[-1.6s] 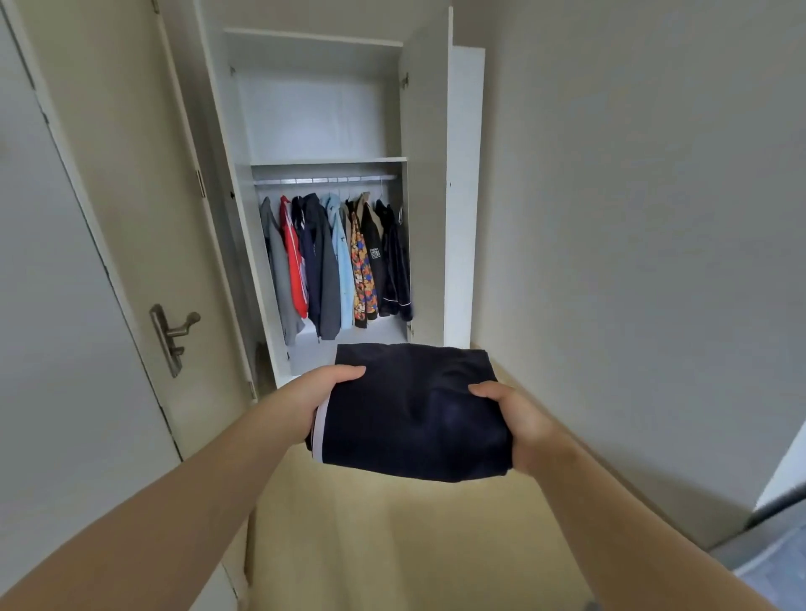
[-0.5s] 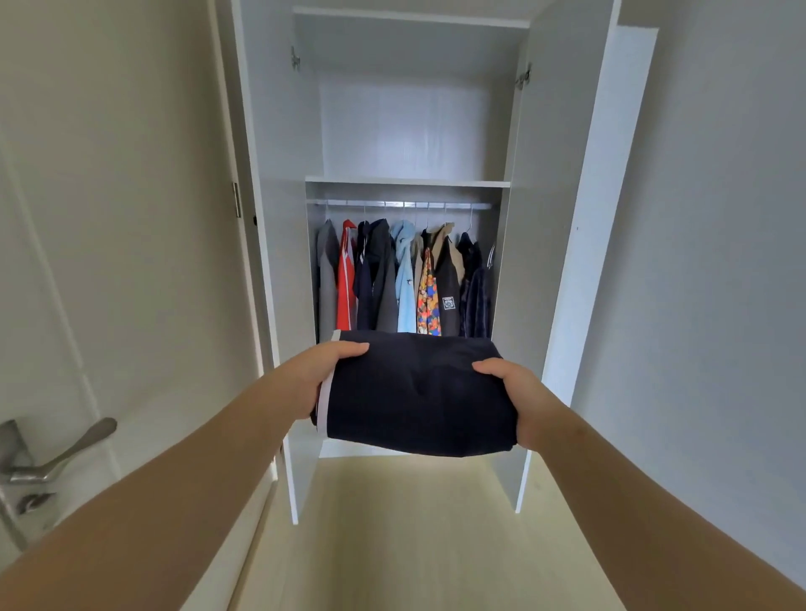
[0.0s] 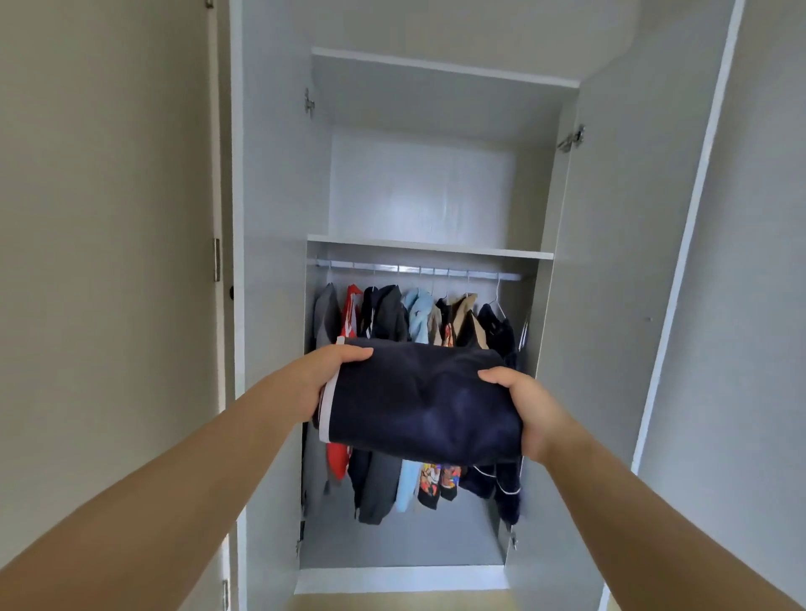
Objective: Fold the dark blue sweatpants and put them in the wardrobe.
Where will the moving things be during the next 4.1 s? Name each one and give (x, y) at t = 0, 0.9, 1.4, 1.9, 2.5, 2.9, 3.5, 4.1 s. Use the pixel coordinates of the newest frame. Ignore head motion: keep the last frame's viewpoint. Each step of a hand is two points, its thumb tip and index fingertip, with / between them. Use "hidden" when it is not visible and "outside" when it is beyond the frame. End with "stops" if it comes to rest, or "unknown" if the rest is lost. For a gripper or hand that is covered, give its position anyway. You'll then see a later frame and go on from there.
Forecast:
dark blue sweatpants: (422, 402) (398, 230) (377, 204) (366, 227) (353, 225) (353, 225) (362, 226) hidden
left hand: (375, 356)/(372, 372) (369, 211)/(373, 218) (354, 181)/(353, 189) (358, 200)/(353, 194) (348, 222)/(347, 232) (347, 222)/(349, 226) (376, 256)/(382, 252) (396, 355)/(401, 349)
right hand: (470, 376)/(463, 380) (422, 215)/(421, 217) (402, 194)/(402, 190) (388, 221)/(389, 221) (369, 226)/(367, 230) (368, 224)/(368, 228) (391, 250)/(390, 248) (420, 364)/(416, 360)

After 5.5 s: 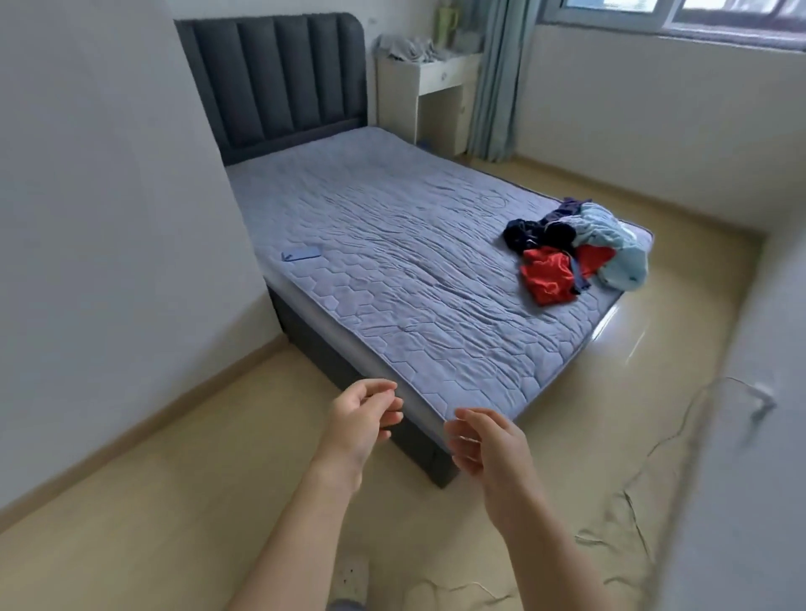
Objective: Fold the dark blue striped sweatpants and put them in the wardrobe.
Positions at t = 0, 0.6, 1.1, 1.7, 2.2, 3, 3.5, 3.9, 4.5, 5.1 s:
dark blue sweatpants with double white stripes: (542, 234) (542, 234) (542, 234) (542, 234) (542, 234) (542, 234) (550, 229) (556, 233) (566, 248) (576, 243)
left hand: (388, 393)/(399, 388) (492, 259)/(499, 258) (620, 244)/(628, 242) (658, 207)/(666, 205) (631, 175)/(637, 171) (569, 237)/(572, 234) (557, 243)/(561, 241) (573, 239)/(575, 237) (562, 232)/(566, 239) (568, 227)/(580, 221)
right hand: (458, 414)/(450, 416) (537, 290)/(532, 285) (651, 268)/(650, 262) (690, 224)/(689, 219) (654, 192)/(655, 190) (582, 224)/(584, 224) (578, 231)/(578, 227) (590, 233)/(591, 227) (616, 237)/(602, 240) (594, 234)/(590, 226)

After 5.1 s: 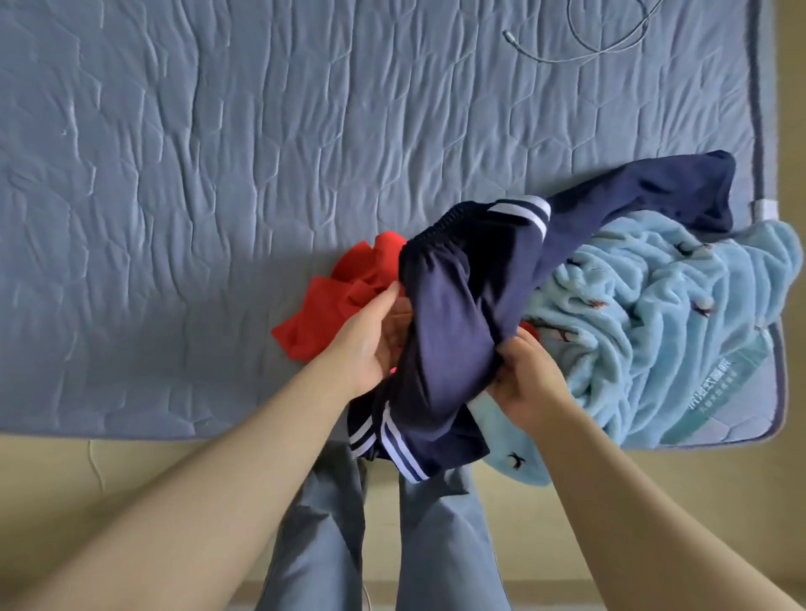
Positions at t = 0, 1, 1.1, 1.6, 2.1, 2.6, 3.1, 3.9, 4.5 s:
dark blue sweatpants with double white stripes: (460, 315) (425, 326) (425, 305) hidden hidden hidden hidden hidden hidden
left hand: (411, 283)/(432, 307) (403, 301)/(364, 206) (349, 253)/(298, 121) unknown
right hand: (489, 351)/(489, 332) (468, 215)/(513, 49) (486, 175)/outside unknown

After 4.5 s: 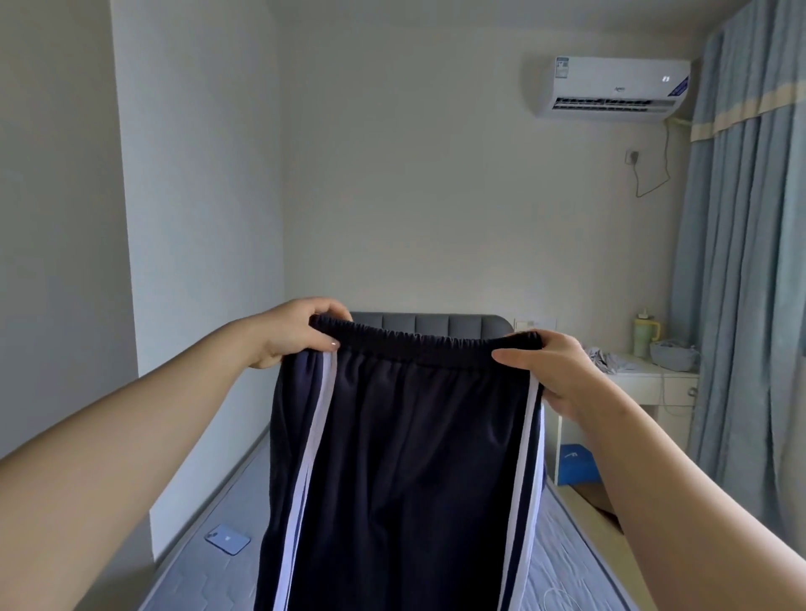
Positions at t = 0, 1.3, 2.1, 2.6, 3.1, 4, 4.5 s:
dark blue sweatpants with double white stripes: (409, 472) (392, 462) (407, 487) (381, 494) (383, 457) (347, 493) (332, 343)
left hand: (336, 348)/(351, 330) (307, 338)/(329, 304) (389, 354)/(377, 351) (414, 351)/(398, 286) (370, 326)/(345, 289) (312, 380)/(318, 367) (288, 226)/(276, 212)
right hand: (489, 356)/(496, 345) (478, 350)/(489, 328) (432, 359)/(437, 352) (463, 291)/(391, 322) (387, 327)/(409, 281) (387, 386)/(386, 389) (386, 245)/(380, 235)

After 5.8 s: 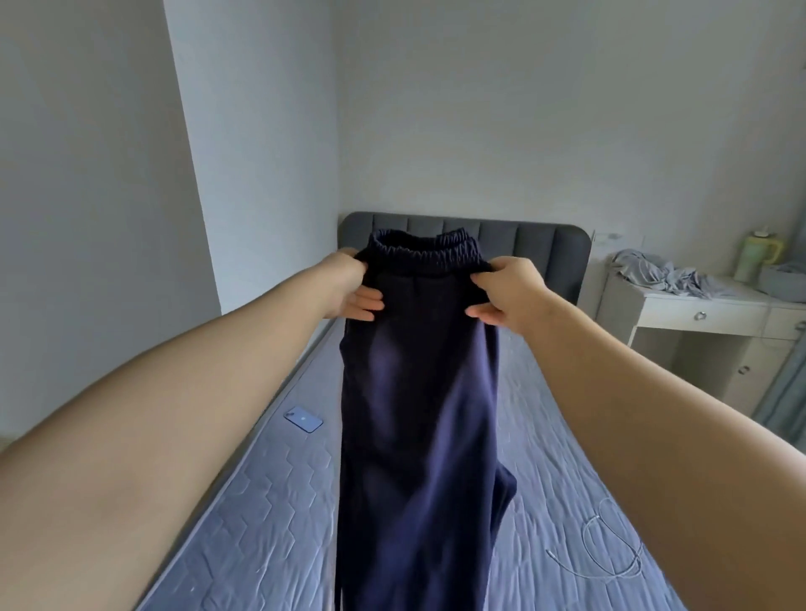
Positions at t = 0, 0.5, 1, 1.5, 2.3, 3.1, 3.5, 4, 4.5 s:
dark blue sweatpants with double white stripes: (422, 422) (425, 294) (420, 517) outside (405, 591) (405, 599) outside outside outside
left hand: (366, 263)/(368, 264) (370, 147)/(377, 147) (360, 448)/(373, 445) outside outside/(389, 598) outside outside outside outside/(374, 610)
right hand: (472, 276)/(470, 279) (506, 195)/(506, 194) (489, 479)/(495, 485) outside outside/(424, 610) outside outside outside outside

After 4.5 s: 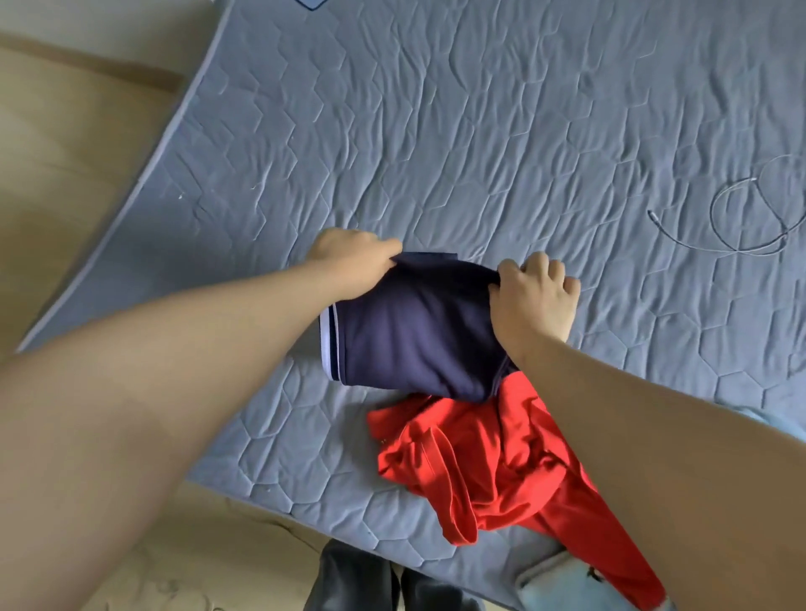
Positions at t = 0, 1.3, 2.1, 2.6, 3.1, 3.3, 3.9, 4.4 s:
dark blue sweatpants with double white stripes: (422, 330) (414, 307) (424, 312) (412, 349) (290, 410) (161, 429) outside hidden
left hand: (394, 249)/(384, 247) (365, 261)/(351, 228) (393, 339)/(371, 307) (378, 355)/(364, 326) (219, 413)/(193, 385) (47, 436)/(11, 414) unknown
right hand: (507, 278)/(512, 272) (477, 272)/(481, 243) (435, 339)/(464, 309) (437, 360)/(455, 330) (349, 370)/(361, 343) (229, 353)/(242, 324) outside unknown

